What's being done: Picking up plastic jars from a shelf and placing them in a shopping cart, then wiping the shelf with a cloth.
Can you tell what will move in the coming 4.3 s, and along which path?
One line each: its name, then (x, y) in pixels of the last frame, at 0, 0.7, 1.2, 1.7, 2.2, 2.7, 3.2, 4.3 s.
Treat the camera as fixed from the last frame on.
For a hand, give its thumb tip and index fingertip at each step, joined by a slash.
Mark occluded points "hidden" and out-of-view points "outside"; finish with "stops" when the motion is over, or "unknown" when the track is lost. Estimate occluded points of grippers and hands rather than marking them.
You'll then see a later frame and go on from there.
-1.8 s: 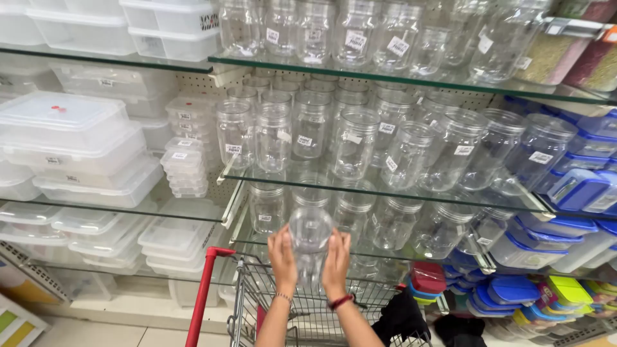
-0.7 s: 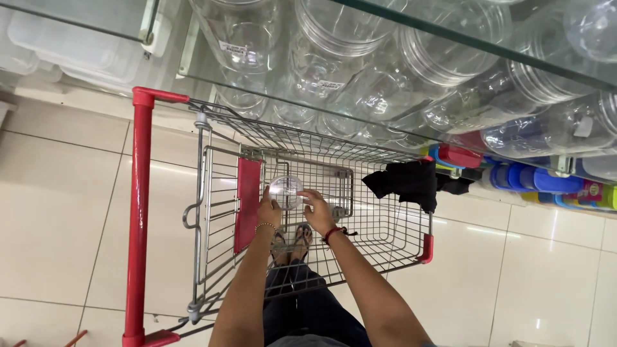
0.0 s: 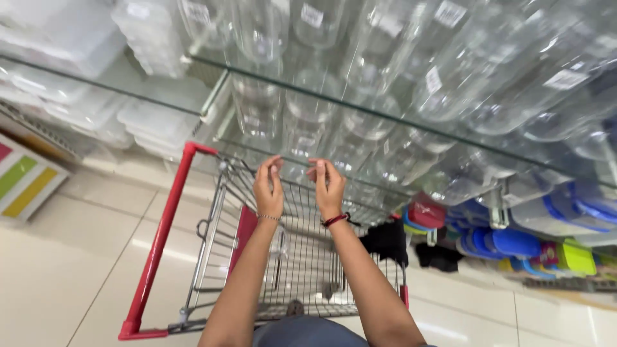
clear plastic jar: (260, 29) (272, 8) (283, 104) (299, 238) (284, 274) (313, 234) stops
clear plastic jar: (204, 19) (204, 19) (204, 19) (204, 19) (204, 19) (204, 19) (204, 19) (221, 37)
left hand: (274, 167)/(278, 157) (249, 46)/(232, 25) (226, 124)/(249, 74) (296, 231)/(287, 225) (280, 275)/(266, 267) (273, 249)/(277, 239) (231, 93)/(224, 78) (195, 43)/(207, 14)
right hand: (319, 161)/(308, 160) (301, 43)/(310, 25) (335, 106)/(325, 79) (318, 229)/(317, 226) (293, 270)/(297, 268) (304, 243)/(302, 238) (278, 87)/(274, 74) (285, 55)/(289, 39)

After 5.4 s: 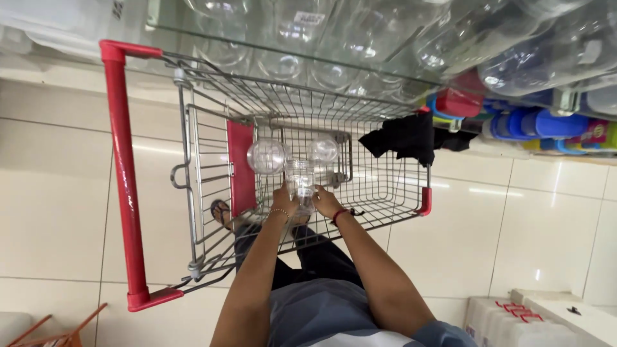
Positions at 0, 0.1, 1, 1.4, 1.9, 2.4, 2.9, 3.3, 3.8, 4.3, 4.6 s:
clear plastic jar: (301, 185) (302, 187) (294, 208) stops
clear plastic jar: hidden hidden hidden hidden outside (302, 157) (296, 189) (357, 182) stops
left hand: (296, 197)/(282, 179) (295, 201)/(283, 182) (312, 7)/outside outside (413, 34)/outside (306, 185)/(273, 154) (291, 198)/(272, 188) (307, 151)/(305, 130) outside outside (596, 14)/outside
right hand: (313, 196)/(315, 187) (315, 198)/(314, 184) outside outside (435, 16)/outside (317, 181)/(326, 158) (313, 201)/(313, 194) (351, 131)/(339, 124) outside outside outside

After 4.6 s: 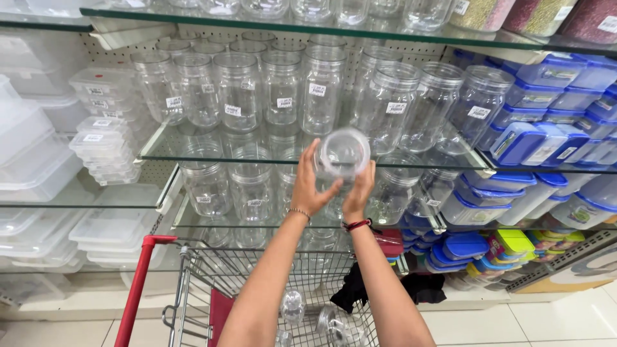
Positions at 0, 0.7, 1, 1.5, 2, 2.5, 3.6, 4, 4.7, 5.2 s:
clear plastic jar: (341, 159) (283, 314) (283, 332) (302, 327) (302, 327) (302, 327) (302, 327) hidden hidden hidden
clear plastic jar: (321, 90) (321, 90) (321, 90) (321, 90) (321, 90) (321, 90) (283, 234) (279, 294) (285, 322) (272, 314)
left hand: (343, 181)/(314, 140) (289, 326)/(270, 320) outside/(269, 339) outside (255, 208)/(253, 193) (304, 124)/(289, 105) (306, 245)/(275, 216) (282, 326)/(257, 304) (280, 343)/(274, 320) (258, 174)/(258, 152)
right hand: (361, 172)/(353, 156) (299, 316)/(300, 322) (297, 341)/(301, 341) outside (282, 201)/(279, 196) (321, 122)/(347, 109) (295, 249)/(322, 216) (287, 318)/(299, 295) (297, 330)/(301, 311) (287, 169)/(279, 161)

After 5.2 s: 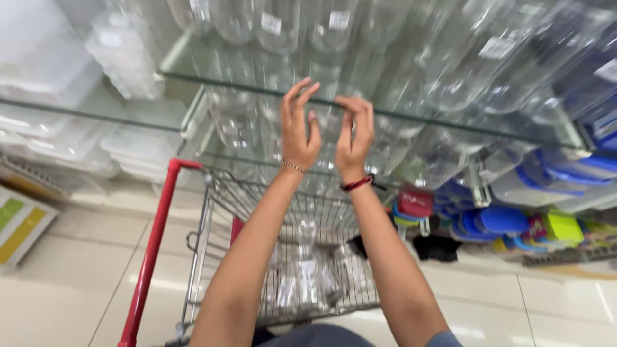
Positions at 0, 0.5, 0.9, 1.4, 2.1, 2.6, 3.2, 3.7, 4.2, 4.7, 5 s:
clear plastic jar: (335, 21) (335, 21) outside (380, 37) (316, 233) (299, 279) (279, 262) hidden hidden hidden hidden
clear plastic jar: (278, 23) (278, 23) (278, 23) (278, 23) (278, 23) (278, 23) (278, 23) (278, 23) (295, 21) (304, 174) (305, 239)
left hand: (310, 113)/(315, 84) (335, 65)/(306, 26) (334, 63)/(308, 32) (350, 72)/(328, 44) (309, 248)/(295, 222) (285, 272)/(274, 275) (280, 177)/(280, 158) (297, 54)/(257, 16) (291, 62)/(266, 34) (296, 196)/(273, 156) (297, 260)/(280, 239)
right hand: (347, 112)/(339, 100) (360, 55)/(368, 42) (354, 43)/(367, 33) (397, 70)/(386, 63) (336, 238)/(340, 227) (303, 288)/(317, 271) (331, 162)/(330, 154) (329, 36)/(340, 27) (312, 54)/(335, 43) (296, 191)/(332, 152) (304, 261)/(329, 235)

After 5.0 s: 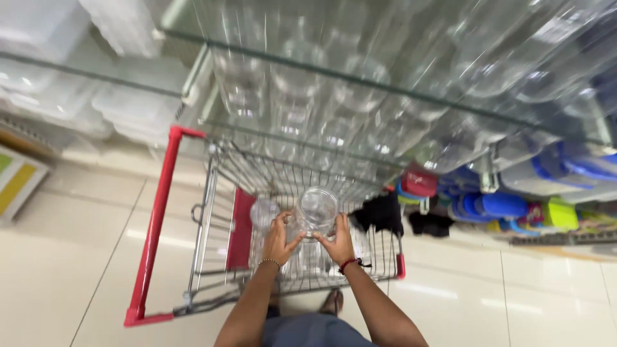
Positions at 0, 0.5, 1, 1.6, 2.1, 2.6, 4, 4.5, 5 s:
clear plastic jar: (315, 213) (312, 225) (316, 242) hidden hidden hidden hidden hidden hidden
clear plastic jar: outside outside outside outside outside outside (341, 202) (351, 224) hidden
left hand: (306, 233)/(288, 211) (303, 253)/(295, 237) (339, 142)/(342, 117) (424, 3)/outside outside outside (321, 232)/(318, 221) (322, 222)/(325, 212) (266, 36)/outside
right hand: (312, 234)/(338, 209) (322, 239)/(331, 228) (364, 130)/(364, 117) outside outside outside (347, 227)/(358, 218) (374, 226)/(378, 228) (318, 34)/(318, 27)

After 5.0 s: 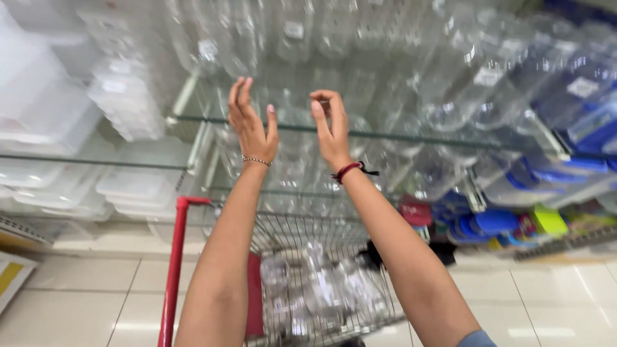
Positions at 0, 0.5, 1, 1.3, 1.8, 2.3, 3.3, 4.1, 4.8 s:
clear plastic jar: (243, 39) (243, 39) (262, 56) (256, 65) (275, 90) (313, 239) hidden hidden hidden
left hand: (272, 108)/(249, 82) (248, 72)/(223, 61) (250, 64)/(230, 65) (255, 70)/(226, 64) (274, 110)/(252, 85) (311, 255)/(296, 229) (340, 70)/(347, 43) outside outside
right hand: (315, 103)/(314, 97) (281, 58)/(285, 56) (289, 59)/(288, 55) (286, 62)/(262, 73) (306, 97)/(290, 94) (331, 243)/(331, 237) (407, 75)/(401, 65) outside outside

